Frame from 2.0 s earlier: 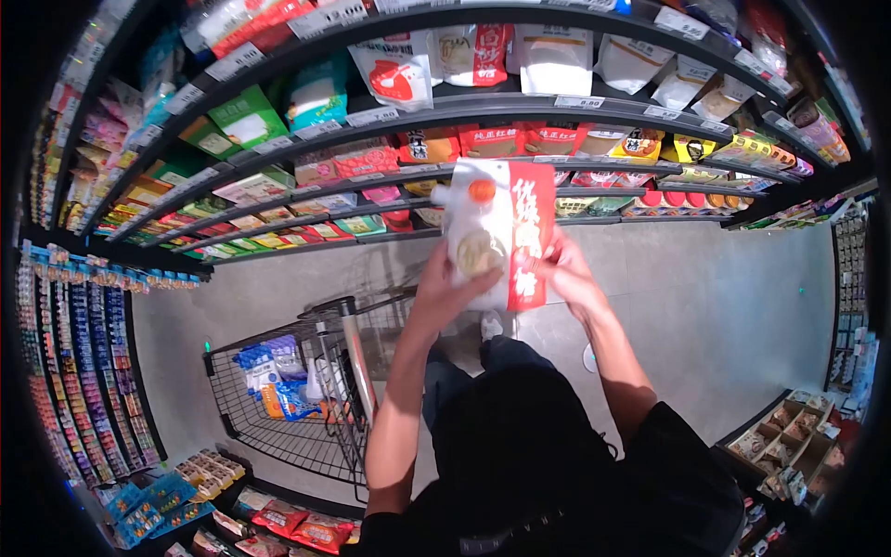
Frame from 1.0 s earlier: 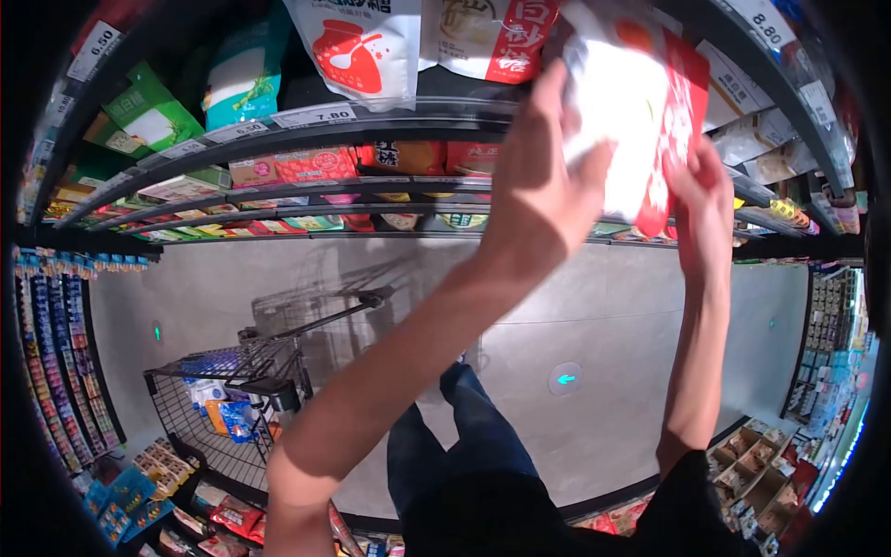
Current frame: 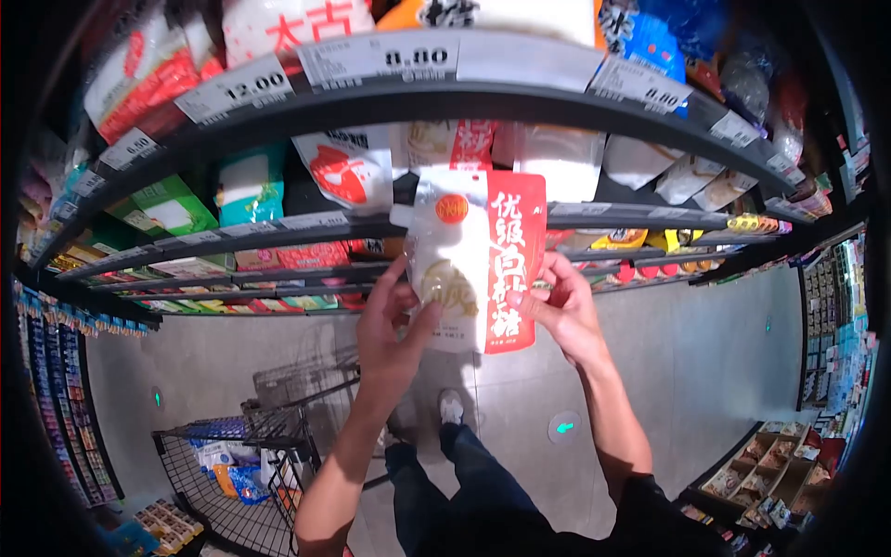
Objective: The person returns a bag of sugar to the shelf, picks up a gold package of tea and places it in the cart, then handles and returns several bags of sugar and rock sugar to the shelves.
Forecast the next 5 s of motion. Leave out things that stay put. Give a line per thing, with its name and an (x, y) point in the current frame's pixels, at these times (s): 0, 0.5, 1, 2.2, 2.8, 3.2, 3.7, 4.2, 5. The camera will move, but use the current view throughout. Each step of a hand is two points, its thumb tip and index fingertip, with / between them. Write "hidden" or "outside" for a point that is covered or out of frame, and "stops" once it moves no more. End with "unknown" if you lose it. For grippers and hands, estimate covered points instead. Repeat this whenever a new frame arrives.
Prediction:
red and white sugar bag: (477, 260) (480, 240) (472, 166) stops
purple and white rock sugar bag: hidden hidden hidden (234, 436) (234, 436) (234, 436) (234, 428) (247, 456) outside
left hand: (437, 309)/(404, 261) (439, 282)/(406, 239) (449, 169)/(420, 137) (249, 546)/(250, 539) (288, 469)/(288, 478) (267, 475)/(253, 482) (240, 436)/(212, 425) (243, 459)/(237, 458) outside
right hand: (516, 298)/(523, 261) (514, 280)/(529, 256) (503, 154)/(511, 134) (287, 551)/(276, 551) (278, 530)/(266, 527) (277, 529)/(265, 526) (275, 531)/(266, 525) (320, 555)/(308, 550) outside

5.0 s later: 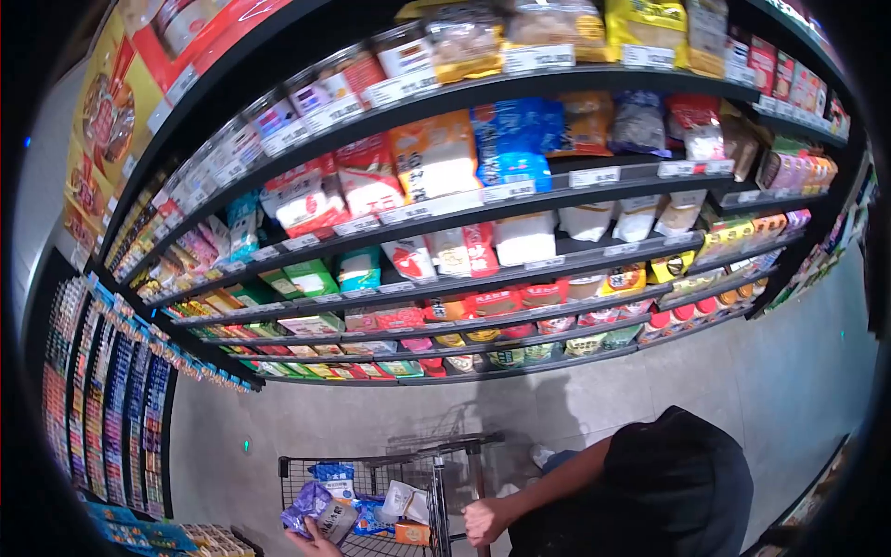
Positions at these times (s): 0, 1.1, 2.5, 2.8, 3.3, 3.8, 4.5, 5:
purple and white rock sugar bag: (320, 512) (668, 289) (648, 125) (647, 134) stops
left hand: (308, 517)/(290, 517) (672, 286)/(645, 271) (654, 107)/(642, 102) (638, 133)/(626, 128) (644, 138)/(618, 133) (461, 427)/(453, 420) (423, 522)/(419, 519) (411, 500)/(411, 500)
right hand: (476, 541)/(483, 530) (692, 326)/(677, 299) (673, 109)/(669, 109) (677, 138)/(688, 141) (679, 136)/(686, 141) (591, 364)/(589, 362) (484, 533)/(483, 532) (482, 530)/(476, 529)

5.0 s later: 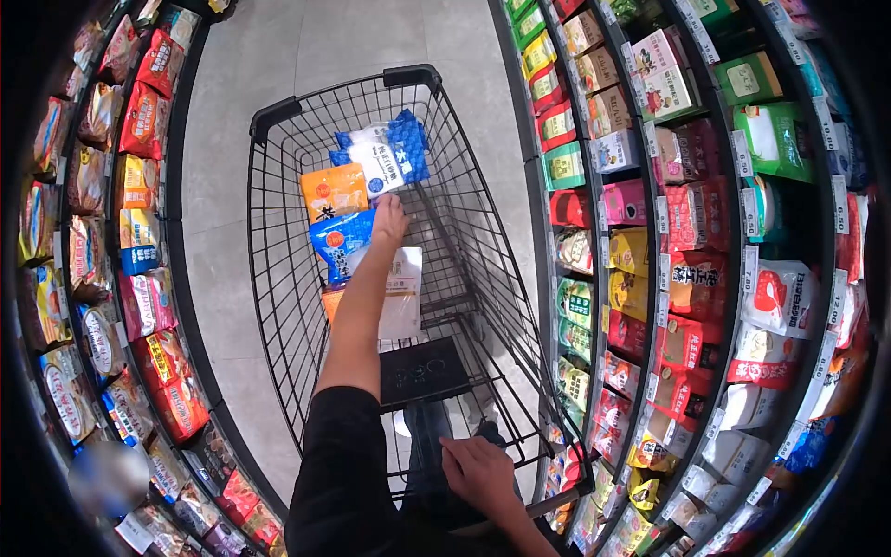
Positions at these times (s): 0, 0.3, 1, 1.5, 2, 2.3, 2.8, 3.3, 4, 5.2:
purple and white rock sugar bag: (414, 217) (394, 218) (444, 231) (550, 401) (698, 556) (690, 550) outside (740, 551) (746, 537) (749, 532)
left hand: (396, 222)/(394, 219) (385, 233)/(382, 235) (419, 255)/(426, 249) (488, 412)/(524, 406) outside (695, 552)/(715, 520) outside/(687, 543) (743, 551)/(749, 539) (736, 533)/(753, 511) (741, 523)/(752, 500)
right hand: (448, 451)/(447, 443) (449, 452)/(448, 442) (457, 454)/(455, 447) (505, 482)/(569, 424) (668, 554)/(679, 533) outside outside/(657, 556) (732, 556)/(735, 547) (727, 546)/(731, 542) (726, 539)/(731, 537)

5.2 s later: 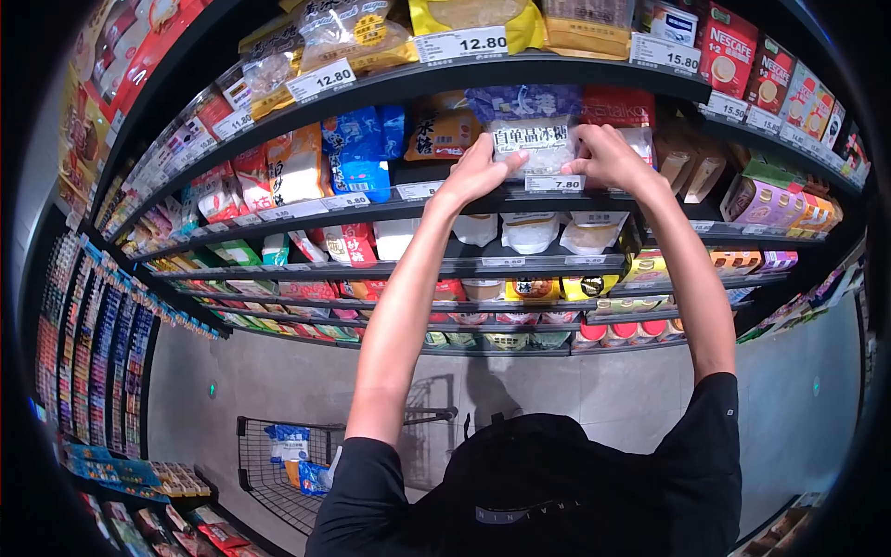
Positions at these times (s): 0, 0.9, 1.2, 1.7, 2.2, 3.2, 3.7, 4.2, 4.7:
purple and white rock sugar bag: (529, 132) (547, 126) stops
yellow rock sugar bag: (294, 473) (294, 473) (294, 473) (294, 473) (294, 473) (294, 469) (281, 467) (239, 459) (172, 452)
left hand: (525, 159)/(505, 148) (532, 152)/(497, 152) (516, 134)/(482, 134) (399, 350)/(392, 341) (340, 530)/(337, 529) (298, 470)/(288, 471) (286, 473)/(283, 470) (245, 466)/(241, 460) (177, 445)/(175, 436)
right hand: (567, 169)/(578, 149) (562, 160)/(586, 170) (577, 130)/(599, 148) (453, 322)/(445, 322) (349, 507)/(345, 504) (340, 495)/(336, 492) (337, 493)/(333, 490) (332, 493)/(328, 491) (222, 466)/(202, 425)

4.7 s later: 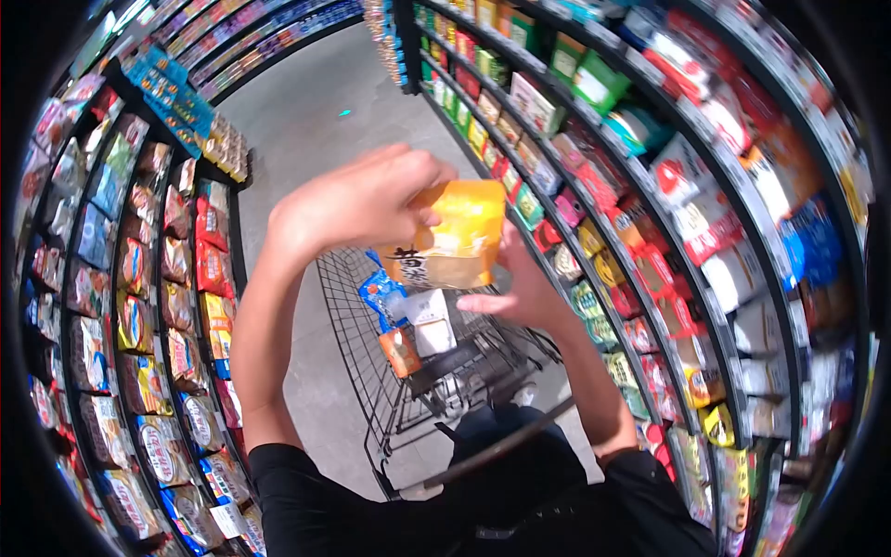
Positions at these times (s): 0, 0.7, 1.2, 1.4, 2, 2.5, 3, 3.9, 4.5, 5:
yellow rock sugar bag: (448, 234) (676, 340) (671, 351) (680, 340) (666, 313) (703, 326) (816, 359) (831, 319) (833, 321) (817, 309)
left hand: (429, 208)/(438, 190) (657, 360)/(658, 330) (656, 389)/(658, 359) (665, 380)/(668, 342) (632, 335)/(646, 307) (677, 336)/(687, 315) (807, 360)/(820, 318) (816, 316)/(825, 304) (804, 329)/(814, 311) (723, 358)/(736, 341)
right hand: (463, 301)/(481, 214) (669, 381)/(668, 354) (673, 385)/(670, 366) (682, 378)/(679, 353) (675, 344)/(669, 324) (701, 364)/(715, 342) (812, 390)/(823, 392) (819, 337)/(832, 335) (814, 356)/(837, 340) (827, 340)/(836, 324)

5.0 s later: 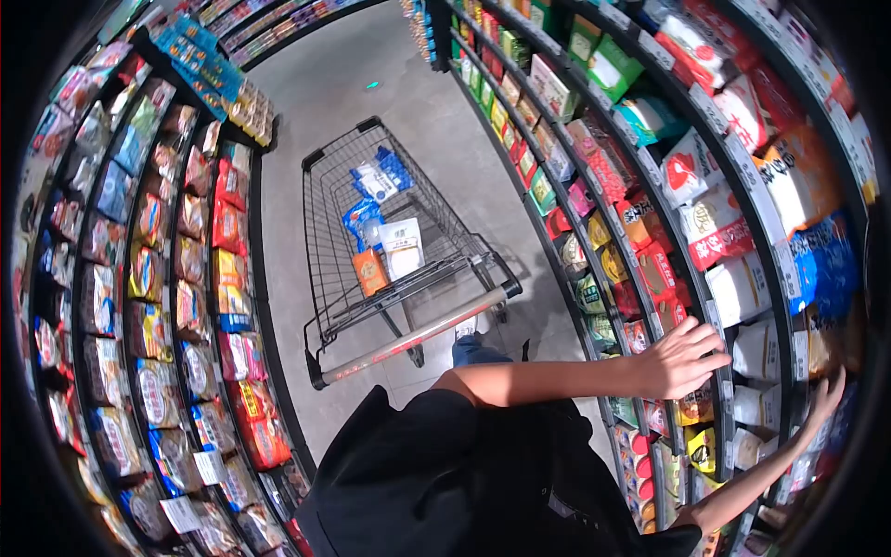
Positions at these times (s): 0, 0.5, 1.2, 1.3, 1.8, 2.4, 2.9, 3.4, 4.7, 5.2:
blue rock sugar bag: (365, 223) (365, 223) (364, 223) (366, 228) (367, 217) (390, 170) (682, 326) (710, 364) (685, 360) (673, 364)
left hand: (705, 378)/(722, 361) (622, 359)/(636, 348) (366, 242)/(359, 239) (367, 244)/(355, 240) (363, 230)/(358, 225) (371, 169)/(355, 158) (650, 353)/(682, 296) (678, 384)/(700, 349) (652, 388)/(676, 356) (669, 341)/(665, 345)
right hand: (830, 382)/(842, 366) (827, 378)/(839, 363) (402, 285)/(392, 272) (405, 283)/(395, 269) (404, 283)/(394, 265) (444, 235)/(459, 217) (657, 367)/(676, 349) (683, 413)/(707, 390) (674, 406)/(665, 389) (682, 405)/(653, 409)

